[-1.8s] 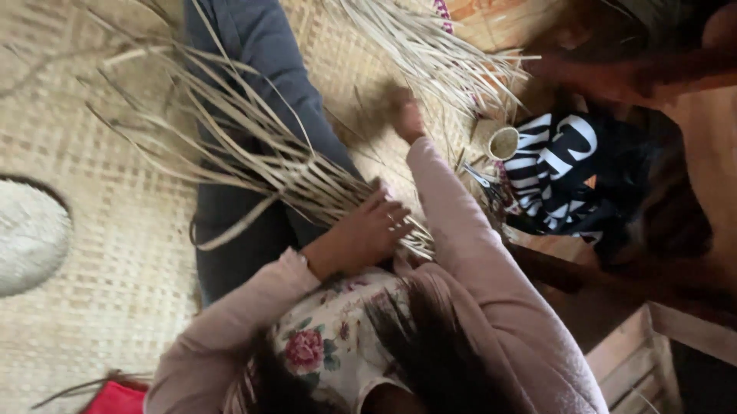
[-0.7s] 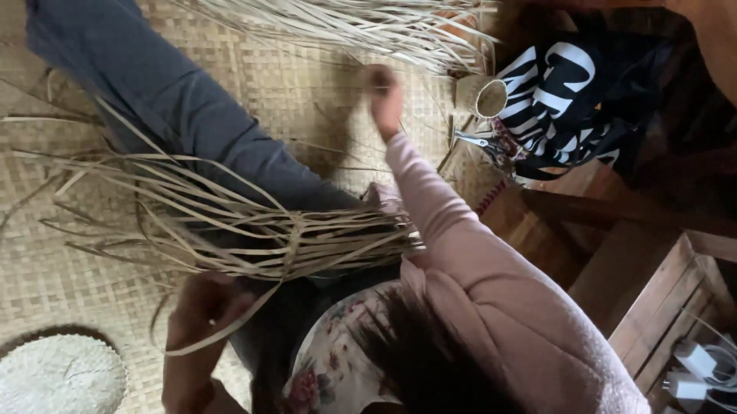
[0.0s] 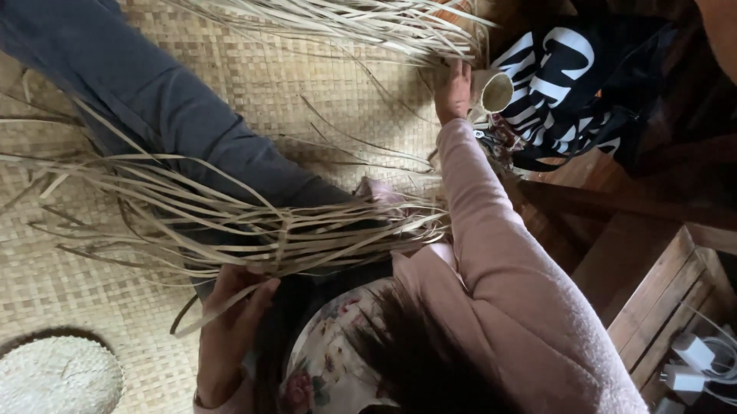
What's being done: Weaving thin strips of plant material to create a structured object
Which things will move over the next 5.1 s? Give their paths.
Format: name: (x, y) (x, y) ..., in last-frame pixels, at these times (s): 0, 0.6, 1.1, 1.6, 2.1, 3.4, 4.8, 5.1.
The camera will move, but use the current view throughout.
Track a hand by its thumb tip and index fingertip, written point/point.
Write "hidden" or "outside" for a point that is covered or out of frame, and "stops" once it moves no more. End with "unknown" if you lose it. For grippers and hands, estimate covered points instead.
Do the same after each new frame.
single long plant strip: hidden hidden hidden hidden (404, 65) (324, 184) (276, 269) (262, 277)
small woven cup: (492, 91) (482, 105) (465, 109) stops
left hand: (272, 289)/(264, 271) (247, 272)/(254, 273) (227, 262)/(249, 272) (230, 264)/(246, 271) (230, 274)/(240, 275) (314, 172)/(322, 161) (270, 284)/(271, 288) (227, 386)/(237, 375)
right hand: (440, 74)/(448, 59) (472, 113)/(479, 97) (425, 83)/(437, 62) (407, 63)/(413, 58) (399, 73)/(401, 73) (335, 195)/(328, 184) (279, 264)/(280, 265) (293, 187)/(286, 201)

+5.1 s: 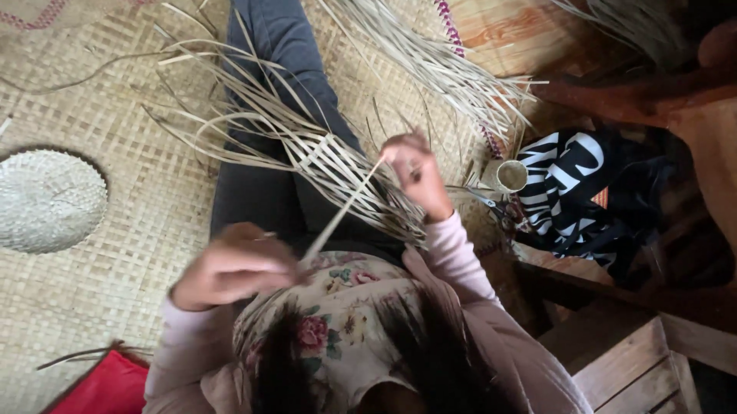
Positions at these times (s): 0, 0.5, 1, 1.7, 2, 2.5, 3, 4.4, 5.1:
partly woven bundle of plant strips: (319, 158) (319, 158) (319, 158) (319, 158) (319, 158) (319, 158) (319, 158) (319, 158) (298, 147)
single long plant strip: (346, 207) (323, 177) (286, 172) (318, 167) (308, 153) (323, 201) (365, 172) (368, 178) (298, 168)
left hand: (290, 276)/(305, 270) (351, 218)/(356, 189) (229, 130)/(255, 130) (335, 198)/(335, 185) (326, 191)/(327, 179) (309, 243)/(308, 260) (293, 261)/(294, 270) (242, 253)/(257, 258) (290, 181)/(293, 182)
right hand: (389, 155)/(378, 164) (358, 174)/(348, 183) (330, 202)/(323, 201) (344, 184)/(335, 186) (328, 190)/(320, 191) (397, 128)/(393, 132) (471, 93)/(477, 69) (483, 97)/(466, 94) (307, 164)/(293, 157)

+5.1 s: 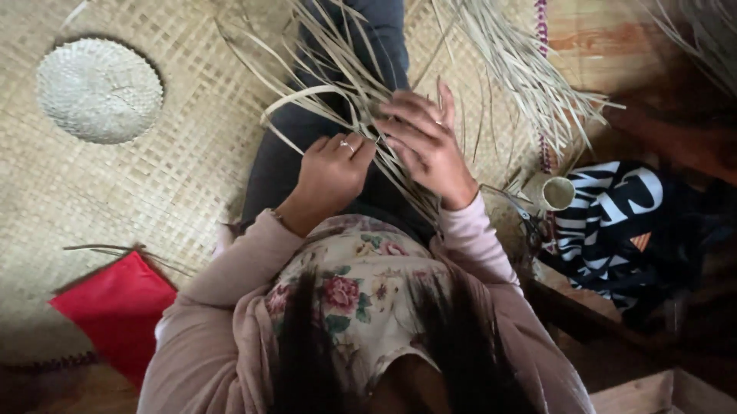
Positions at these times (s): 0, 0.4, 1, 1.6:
single long plant strip: (378, 133) (368, 120) (370, 112) (361, 114)
left hand: (369, 144)/(368, 146) (362, 131)/(359, 122) (365, 119)/(358, 118) (372, 117)/(364, 121)
right hand: (385, 133)/(375, 121) (376, 114)/(381, 114) (386, 105)/(385, 103) (369, 109)/(374, 104)

